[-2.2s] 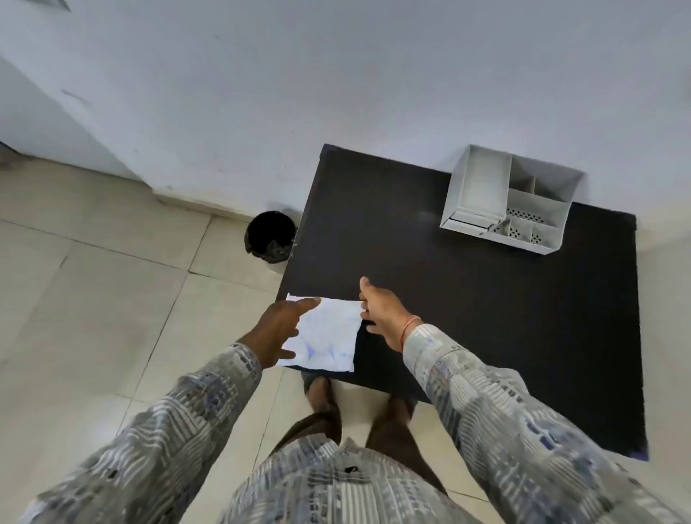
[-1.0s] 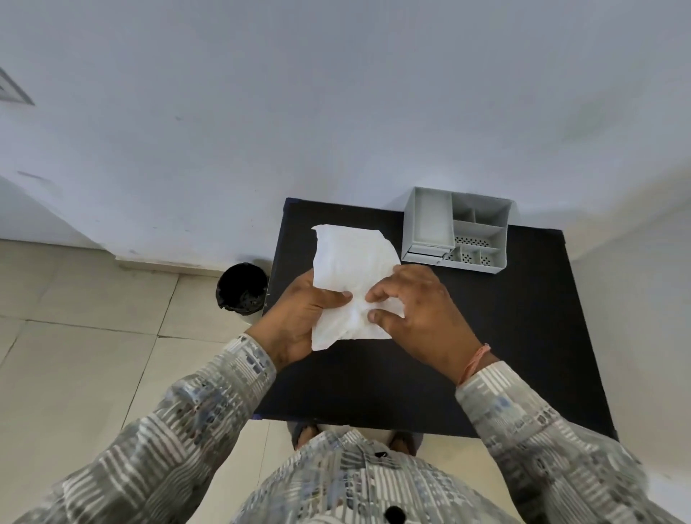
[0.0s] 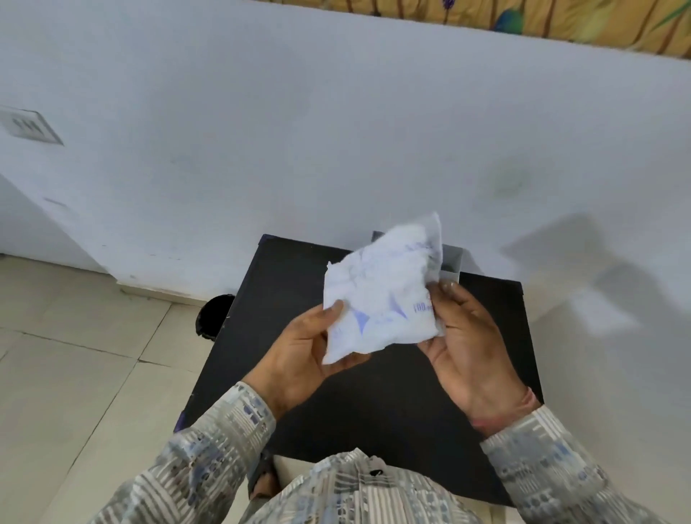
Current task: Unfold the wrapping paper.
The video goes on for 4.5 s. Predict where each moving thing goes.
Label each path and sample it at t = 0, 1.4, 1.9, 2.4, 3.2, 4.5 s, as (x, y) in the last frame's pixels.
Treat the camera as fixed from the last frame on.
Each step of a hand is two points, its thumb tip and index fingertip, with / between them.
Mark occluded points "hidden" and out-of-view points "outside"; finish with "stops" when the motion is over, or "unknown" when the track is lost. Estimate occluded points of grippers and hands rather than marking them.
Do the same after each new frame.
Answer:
white wrapping paper with blue print: (382, 292) (277, 384) (278, 367) (269, 367) (268, 374) (255, 386)
soft plain white folded paper: hidden hidden hidden (308, 380) (317, 384) (329, 380)
left hand: (337, 302)/(357, 307) (261, 374)/(252, 377) (261, 351)/(259, 353) (257, 353)/(247, 352) (234, 370)/(241, 365) (261, 370)/(244, 338)
right hand: (429, 287)/(413, 278) (346, 384)/(339, 383) (345, 392)/(341, 392) (321, 380)/(330, 383) (336, 371)/(332, 376) (347, 391)/(350, 379)

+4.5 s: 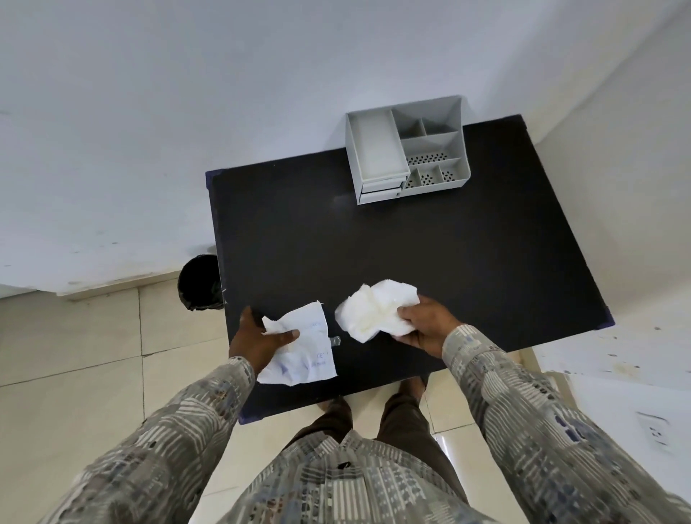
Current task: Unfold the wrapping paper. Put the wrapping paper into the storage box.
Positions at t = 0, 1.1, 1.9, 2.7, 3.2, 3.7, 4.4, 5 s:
white wrapping paper with blue print: (299, 347) (271, 335) stops
soft plain white folded paper: (377, 309) (478, 224) (558, 190) (460, 194) (439, 200) (440, 228) (483, 191) (482, 225)
left hand: (299, 331)/(259, 305) (441, 221)/(454, 225) (571, 213)/(547, 177) (469, 199)/(456, 161) (449, 237)/(414, 176) (427, 177)/(413, 181) (440, 158)/(440, 175) (489, 252)/(473, 190)
right hand: (401, 312)/(397, 299) (500, 224)/(481, 201) (585, 201)/(576, 172) (461, 186)/(456, 156) (460, 205)/(442, 181) (460, 241)/(458, 194) (506, 208)/(508, 160) (488, 228)/(491, 178)

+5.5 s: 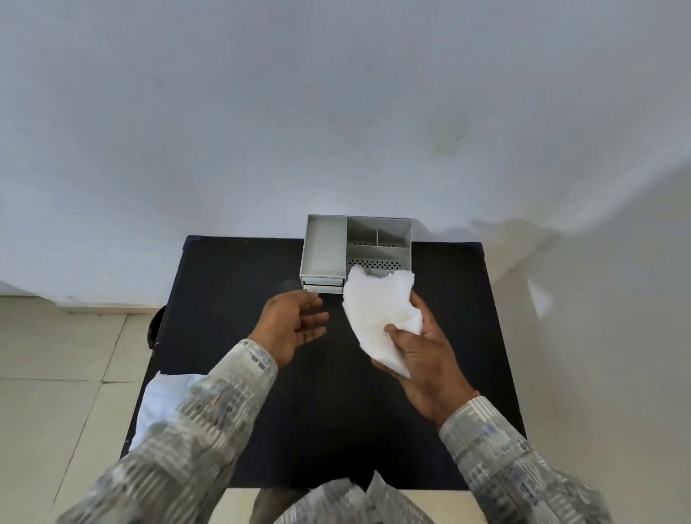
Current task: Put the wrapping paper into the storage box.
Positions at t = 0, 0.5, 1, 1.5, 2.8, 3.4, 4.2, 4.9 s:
soft plain white folded paper: (381, 316) (380, 306) (354, 324) (336, 315) (316, 313) (317, 305) (317, 289) (313, 304)
small grey plastic organizer drawer: (323, 283) (323, 282) (320, 306) (314, 300) (310, 292) stops
left hand: (314, 297)/(317, 296) (319, 293)/(323, 288) (314, 333)/(315, 334) (304, 328)/(292, 326) (301, 326)/(302, 317) (296, 319)/(299, 314) (311, 325)/(314, 307) (305, 346)/(319, 327)
right hand: (386, 328)/(400, 290) (385, 317)/(396, 286) (358, 334)/(370, 302) (340, 322)/(354, 294) (325, 320)/(332, 298) (333, 315)/(328, 303) (319, 315)/(321, 292) (313, 317)/(311, 287)

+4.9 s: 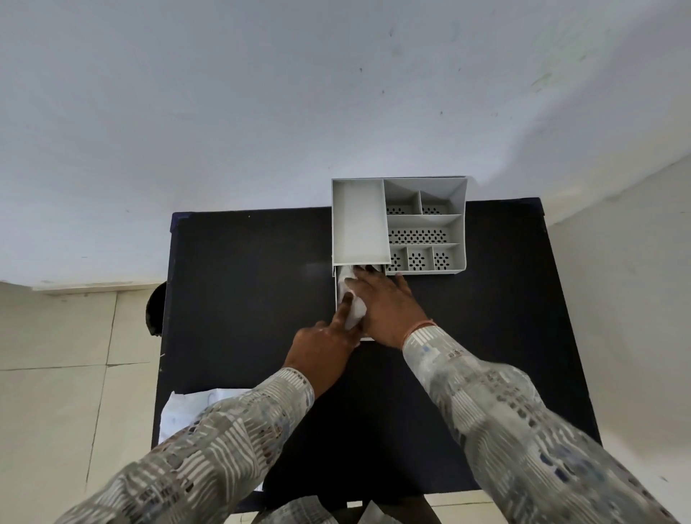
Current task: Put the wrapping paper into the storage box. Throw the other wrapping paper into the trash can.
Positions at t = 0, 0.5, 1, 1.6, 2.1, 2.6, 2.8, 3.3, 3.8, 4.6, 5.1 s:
white wrapping paper with blue print: (194, 411) (194, 411) (194, 411) (194, 411) (194, 411) (194, 411) (194, 411) (194, 411) (210, 449) outside hidden
soft plain white folded paper: (352, 299) (365, 286) (362, 288) (363, 282) (364, 276) (364, 273) (363, 269) hidden hidden hidden hidden
small grey plastic organizer drawer: (357, 303) (364, 296) (362, 296) (363, 288) (364, 280) (361, 275) (362, 272) stops
left hand: (347, 351)/(361, 325) (363, 322)/(372, 292) (357, 325)/(370, 297) (345, 315)/(366, 285) (341, 316)/(351, 294) (357, 305)/(356, 295) (359, 304)/(357, 282) (338, 310)/(333, 290) (221, 432)/(177, 409) (166, 505)/(161, 466) outside
right hand: (356, 319)/(348, 278) (372, 340)/(369, 296) (378, 328)/(371, 287) (385, 316)/(377, 298) (386, 312)/(382, 300) (384, 279)/(381, 275) (376, 296)/(379, 292) (359, 320)/(355, 293) (264, 402)/(270, 373) (177, 476)/(162, 470) outside

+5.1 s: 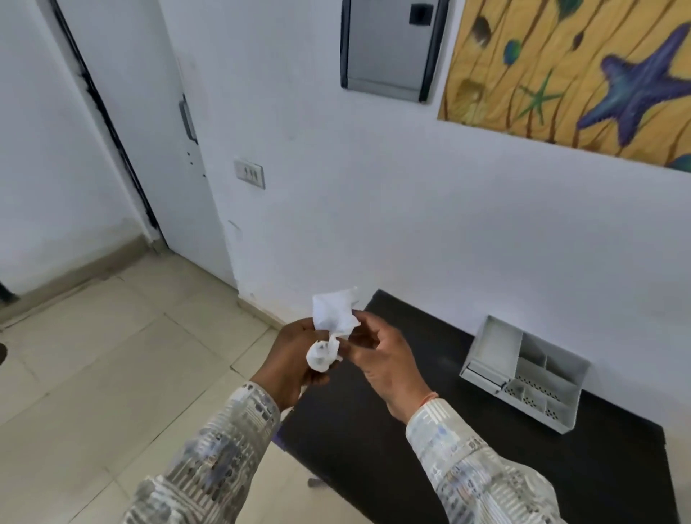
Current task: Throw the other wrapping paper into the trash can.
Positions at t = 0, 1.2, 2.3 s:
white wrapping paper with blue print: (331, 326) (264, 215) (305, 323)
left hand: (325, 340)/(340, 340) (281, 234)/(284, 242) (301, 320)/(299, 323)
right hand: (330, 342)/(339, 318) (286, 245)/(285, 241) (309, 346)/(312, 347)

